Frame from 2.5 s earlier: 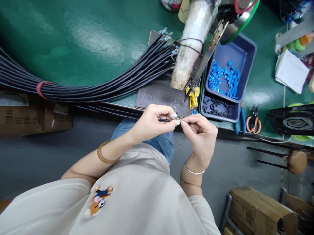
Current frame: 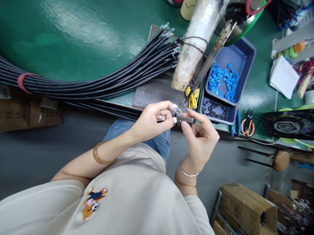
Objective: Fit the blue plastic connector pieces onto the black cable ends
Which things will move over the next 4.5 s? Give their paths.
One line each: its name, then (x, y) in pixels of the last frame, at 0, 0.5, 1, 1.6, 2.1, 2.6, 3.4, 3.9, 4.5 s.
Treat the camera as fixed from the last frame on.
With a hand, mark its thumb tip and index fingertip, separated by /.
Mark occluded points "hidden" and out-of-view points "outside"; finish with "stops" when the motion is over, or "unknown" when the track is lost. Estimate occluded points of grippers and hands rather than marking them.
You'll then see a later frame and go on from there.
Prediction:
black cable with stripped end: (163, 119) (163, 119) (163, 121) (162, 124) (159, 124) (158, 140) (140, 111) (156, 118) (162, 115)
thin silver solder wire: hidden hidden hidden hidden hidden hidden (212, 96) (199, 107) (200, 101)
left hand: (177, 122)/(175, 119) (177, 124)/(170, 124) (179, 129)/(170, 127) (180, 136)/(171, 130) (178, 133)/(172, 129) (166, 154)/(165, 156) (153, 113)/(150, 111) (171, 115)/(166, 118) (181, 119)/(174, 121)
right hand: (185, 121)/(187, 113) (180, 121)/(178, 120) (178, 124)/(177, 125) (178, 127)/(178, 128) (177, 127)/(177, 126) (178, 144)/(178, 140) (191, 118)/(191, 112) (196, 121)/(198, 124) (192, 113)/(189, 117)

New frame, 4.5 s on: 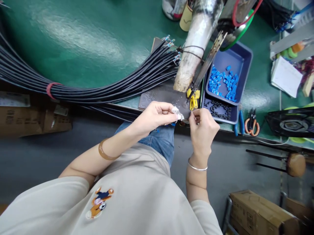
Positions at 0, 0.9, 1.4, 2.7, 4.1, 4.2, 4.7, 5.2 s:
black cable with stripped end: (166, 115) (169, 114) (169, 110) (171, 105) (172, 106) stops
small blue plastic connector: (193, 113) (189, 113) (187, 109) (186, 103) (188, 105) stops
thin silver solder wire: (201, 101) hidden hidden hidden hidden (210, 107) hidden hidden
left hand: (183, 118)/(177, 120) (182, 118)/(180, 117) (183, 113)/(181, 115) (182, 108)/(180, 109) stops
right hand: (194, 113)/(192, 117) (193, 119)/(196, 119) (189, 115)/(191, 116) (187, 111)/(189, 113) (199, 113)/(201, 112) (214, 117)/(220, 113) (187, 114)/(191, 113) (188, 113)/(189, 114)

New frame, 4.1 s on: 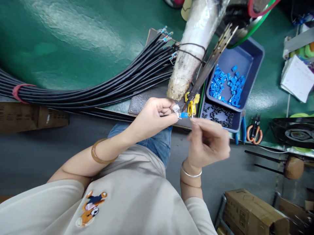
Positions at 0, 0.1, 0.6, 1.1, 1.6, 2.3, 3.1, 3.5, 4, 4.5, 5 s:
black cable with stripped end: (165, 114) (165, 115) (166, 115) (166, 115) (165, 116) (164, 117) (166, 115) (160, 117) (162, 116) (162, 116) (164, 123)
small blue plastic connector: (184, 115) (184, 116) (185, 114) (185, 114) (184, 115) (182, 116) (183, 115) (181, 118) (182, 116) (184, 115) (186, 125)
left hand: (177, 117)/(172, 120) (177, 119)/(172, 122) (178, 115)/(174, 118) (177, 117)/(174, 120) (178, 117)/(175, 121) (178, 118)/(176, 121) (178, 117)/(175, 120) (178, 118)/(177, 120) (179, 116)/(180, 120) (179, 116)/(179, 119) (173, 127)/(177, 127)
right hand: (195, 125)/(197, 126) (213, 135)/(220, 132) (183, 123)/(186, 124) (183, 123)/(185, 124) (182, 122)/(184, 124) (183, 122)/(183, 124) (182, 121)/(182, 124) (184, 122)/(183, 123) (185, 121)/(185, 125) (185, 120)/(184, 124) (197, 128)/(199, 130)

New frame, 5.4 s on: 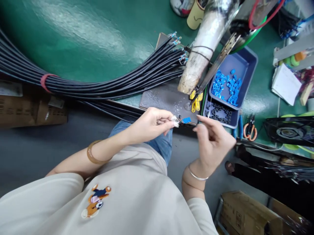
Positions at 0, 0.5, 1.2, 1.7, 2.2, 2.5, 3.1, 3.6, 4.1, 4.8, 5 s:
black cable with stripped end: (164, 120) (165, 119) (167, 119) (166, 119) (166, 123) (167, 117) (173, 107) stops
small blue plastic connector: (186, 120) (188, 117) (187, 115) (186, 115) (187, 119) (186, 117) (191, 107) (192, 105) (193, 103) (193, 105) (190, 106)
left hand: (178, 125)/(171, 132) (178, 122)/(178, 125) (179, 120)/(179, 124) (178, 120)/(176, 123) (181, 123)/(181, 122) (180, 119)/(181, 119) (184, 109)/(183, 114) (183, 108)/(185, 111) (186, 106)/(188, 109) (187, 108)/(185, 111) (185, 108)/(182, 113)
right hand: (201, 123)/(199, 119) (194, 122)/(197, 113) (183, 127)/(183, 116) (187, 125)/(188, 118) (187, 124)/(186, 125) (218, 128)/(230, 122) (190, 116)/(192, 118) (190, 114)/(192, 116) stops

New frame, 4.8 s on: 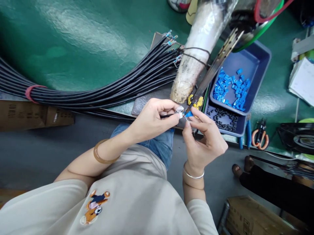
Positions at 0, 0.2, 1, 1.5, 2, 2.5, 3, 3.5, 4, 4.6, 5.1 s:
black cable with stripped end: (167, 116) (167, 115) (165, 120) (164, 123) (167, 117) (166, 117) (166, 120) (167, 148) (144, 106) (160, 162) (167, 141)
small blue plastic connector: (189, 114) (186, 115) (186, 120) (186, 123) (186, 117) (187, 118) (185, 121) (177, 154) (173, 161) (168, 172) (180, 143)
thin silver solder wire: hidden hidden hidden hidden hidden hidden hidden (202, 120) (226, 143) (224, 101) (209, 125)
left hand: (182, 118)/(179, 122) (180, 118)/(177, 123) (181, 122)/(176, 125) (180, 125)/(177, 129) (180, 117)/(181, 122) (182, 117)/(182, 122) (181, 121)/(177, 127) (173, 153)/(171, 157) (159, 106)/(162, 104) (164, 167)/(164, 171) (167, 142)/(167, 145)
right hand: (186, 124)/(188, 125) (186, 124)/(188, 126) (187, 125)/(188, 125) (188, 128)/(188, 126) (185, 123)/(185, 124) (185, 124)/(186, 125) (186, 127)/(188, 129) (215, 135)/(218, 139) (259, 194)/(243, 182) (225, 123)/(223, 126) (209, 139)/(205, 135)

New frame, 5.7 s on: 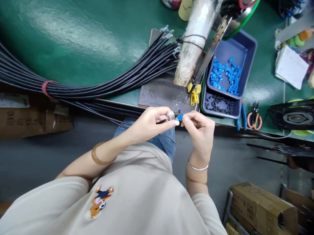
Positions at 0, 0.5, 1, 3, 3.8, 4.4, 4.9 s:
black cable with stripped end: (163, 120) (166, 119) (167, 119) (158, 115) (160, 117) stops
thin silver solder wire: (202, 99) (199, 101) (199, 102) (198, 106) stops
slim dark hand tool: hidden hidden hidden (266, 115) (184, 123) stops
left hand: (181, 124)/(170, 125) (183, 120)/(177, 126) (181, 122)/(176, 128) (174, 113)/(167, 119) (175, 114)/(170, 120) stops
right hand: (183, 116)/(180, 122) (185, 121)/(183, 125) (183, 124)/(184, 128) (283, 105)/(278, 103) (180, 128)/(180, 112) (179, 127)/(178, 113) (181, 125)/(176, 114)

